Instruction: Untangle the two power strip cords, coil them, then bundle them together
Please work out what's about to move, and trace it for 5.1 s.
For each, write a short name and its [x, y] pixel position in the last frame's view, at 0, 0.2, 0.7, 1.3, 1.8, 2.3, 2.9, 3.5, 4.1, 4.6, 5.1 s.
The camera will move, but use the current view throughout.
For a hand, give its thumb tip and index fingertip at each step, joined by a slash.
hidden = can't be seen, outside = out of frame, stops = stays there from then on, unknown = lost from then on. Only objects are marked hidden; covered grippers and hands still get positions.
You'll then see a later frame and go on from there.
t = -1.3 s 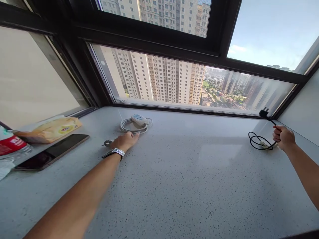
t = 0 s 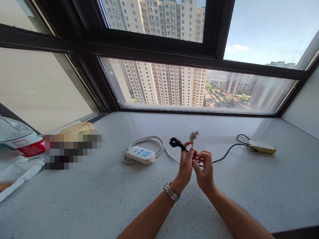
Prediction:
white and blue power strip with grey cord: [141, 155] [140, 156] [157, 170] [221, 188] [240, 188] [240, 190] [237, 188] [244, 190] [225, 196] [219, 187] [218, 191]
cream power strip with black cord: [262, 147] [261, 148] [235, 156] [246, 139] [242, 150] [236, 151] [236, 148] [235, 148] [228, 154] [249, 148] [241, 148]
left hand: [193, 147]/[191, 144] [186, 140]/[185, 141] [204, 48]/[225, 54] [149, 97]/[148, 115] [166, 128]/[162, 142] [178, 144]/[173, 155] [213, 159]/[205, 157] [206, 140]/[209, 148] [149, 104]/[149, 109] [178, 132]/[178, 141] [188, 151]/[192, 157]
right hand: [195, 160]/[198, 158] [190, 163]/[193, 152] [180, 171]/[183, 172] [243, 130]/[245, 132] [234, 148]/[242, 151] [219, 129]/[217, 139] [204, 142]/[205, 151] [199, 160]/[204, 168] [207, 164]/[207, 167] [227, 143]/[225, 143] [195, 170]/[192, 150]

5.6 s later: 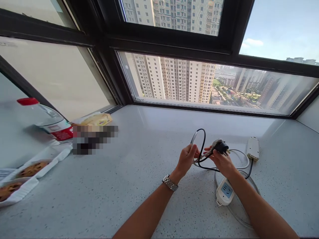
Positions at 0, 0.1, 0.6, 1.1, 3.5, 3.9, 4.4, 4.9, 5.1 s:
white and blue power strip with grey cord: [226, 191] [226, 191] [229, 189] [218, 190] [196, 190] [196, 193] [195, 195] [196, 194] [199, 193]
cream power strip with black cord: [253, 148] [253, 148] [257, 148] [248, 153] [234, 156] [232, 155] stops
left hand: [197, 144]/[198, 154] [205, 150]/[203, 154] [192, 137]/[189, 144] [191, 135]/[192, 147] [183, 164]/[188, 151] [191, 146]/[197, 143] [190, 151]/[191, 146] [205, 176]/[210, 156] [205, 160]/[206, 159]
right hand: [214, 151]/[209, 148] [212, 153]/[208, 151] [235, 176]/[233, 169] outside/[315, 209] [286, 167]/[287, 170] [262, 178]/[250, 178] [205, 183]/[201, 172] [218, 158]/[208, 162] [205, 150]/[195, 158]

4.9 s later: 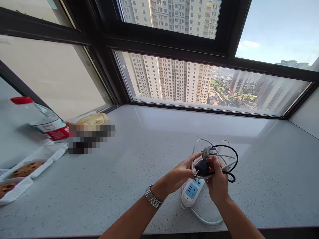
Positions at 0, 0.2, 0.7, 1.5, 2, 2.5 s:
white and blue power strip with grey cord: [193, 189] [195, 189] [184, 187] [204, 163] [162, 130] [156, 125]
cream power strip with black cord: [223, 151] [225, 152] [222, 150] [210, 141] [166, 116] [138, 111]
left hand: [202, 174]/[207, 155] [202, 159]/[203, 158] [178, 157]/[167, 147] [216, 178]/[222, 163] [178, 123]/[170, 115] [198, 127]/[195, 135]
right hand: [214, 156]/[205, 161] [202, 150]/[192, 157] [209, 166]/[211, 150] [228, 149]/[225, 148] [225, 149]/[219, 153] [190, 165]/[191, 170]

